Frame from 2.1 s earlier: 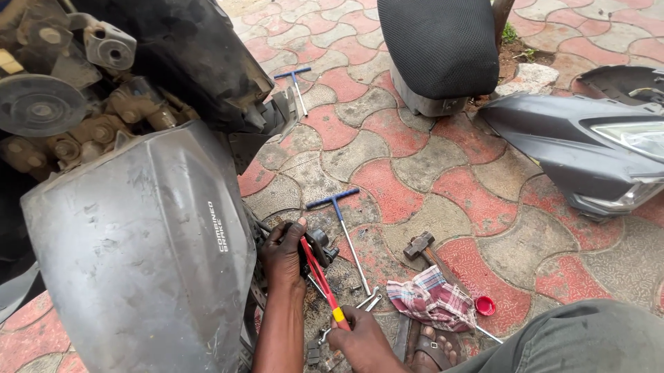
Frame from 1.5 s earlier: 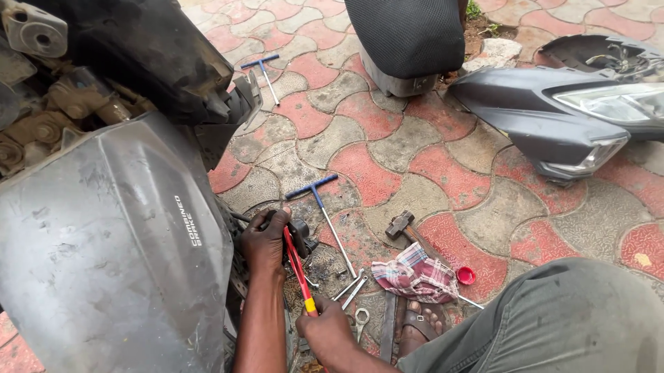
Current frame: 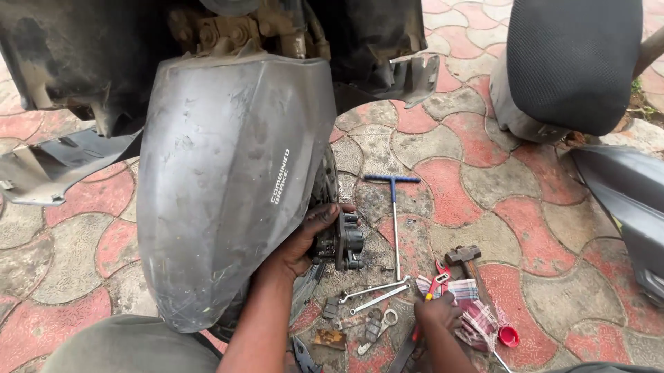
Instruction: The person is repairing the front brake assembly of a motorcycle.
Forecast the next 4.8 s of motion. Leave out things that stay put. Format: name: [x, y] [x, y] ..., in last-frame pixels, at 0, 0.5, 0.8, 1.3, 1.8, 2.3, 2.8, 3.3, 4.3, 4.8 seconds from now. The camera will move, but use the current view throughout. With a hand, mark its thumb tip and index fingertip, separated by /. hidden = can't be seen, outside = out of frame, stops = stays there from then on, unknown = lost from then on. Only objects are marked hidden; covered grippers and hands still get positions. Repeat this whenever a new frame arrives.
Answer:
red-handled slip-joint pliers: [434, 289] [413, 289] stops
black brake caliper: [340, 240] [353, 226] [363, 213] [360, 194] [364, 198] [371, 202] [367, 207] [364, 210] [368, 212] [356, 219]
grey brake pad: [332, 308] [363, 277] [382, 259] [412, 229] [423, 232] [421, 237] [397, 233] [366, 214] [367, 217] [383, 227]
left hand: [337, 205]/[352, 206] [345, 201]/[354, 188] [341, 186]/[363, 179] [334, 185]/[356, 174] [333, 185]/[359, 178] [343, 189]/[368, 187] [337, 186]/[368, 183] [334, 196]/[355, 188] [362, 222]/[352, 187] [343, 198]/[356, 188]
right hand: [412, 297]/[449, 299] [335, 306]/[326, 291] [336, 303]/[339, 287] [419, 255]/[423, 244] [439, 252]/[443, 239] [439, 261]/[443, 250] [414, 255]/[419, 247] [382, 235]/[390, 229] [378, 238]/[381, 240] [401, 243]/[401, 242]

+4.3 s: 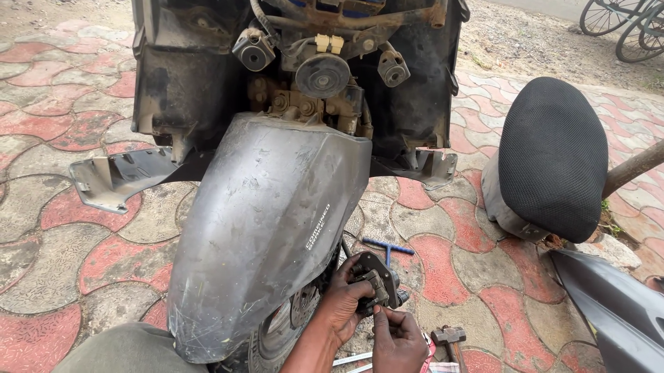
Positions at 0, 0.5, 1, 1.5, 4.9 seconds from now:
black brake caliper: [378, 283] [368, 288] [363, 274] [347, 247] [347, 247]
grey brake pad: [376, 287] [392, 299] [400, 301] [380, 308] hidden
left hand: [372, 291]/[364, 256] [359, 265]/[369, 258] [374, 296]/[361, 266] [375, 274]/[386, 288] outside
right hand: [380, 309]/[382, 313] [402, 319]/[401, 318] [414, 323]/[410, 321] [418, 322]/[400, 330] unknown

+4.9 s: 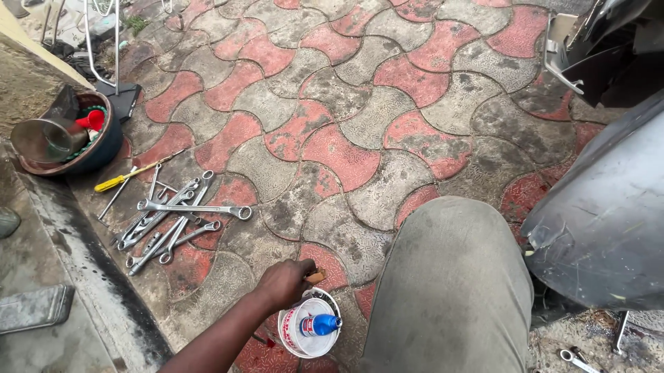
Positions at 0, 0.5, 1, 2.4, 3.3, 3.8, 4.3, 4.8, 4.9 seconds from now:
left hand: [317, 284]/[312, 276] [308, 292]/[312, 292] [308, 265]/[303, 255] outside outside outside outside outside outside

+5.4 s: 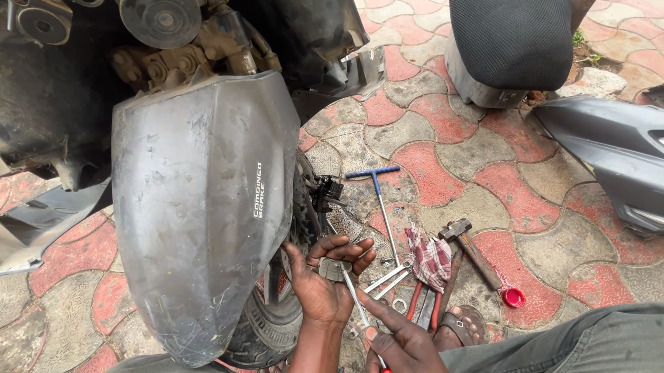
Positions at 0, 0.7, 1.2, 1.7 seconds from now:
red-handled screwdriver: [362, 314] [348, 327] [351, 323] [355, 320]
right hand: [372, 335]/[362, 300] [362, 348]/[354, 317] [360, 347]/[351, 313] [361, 336]/[354, 301]

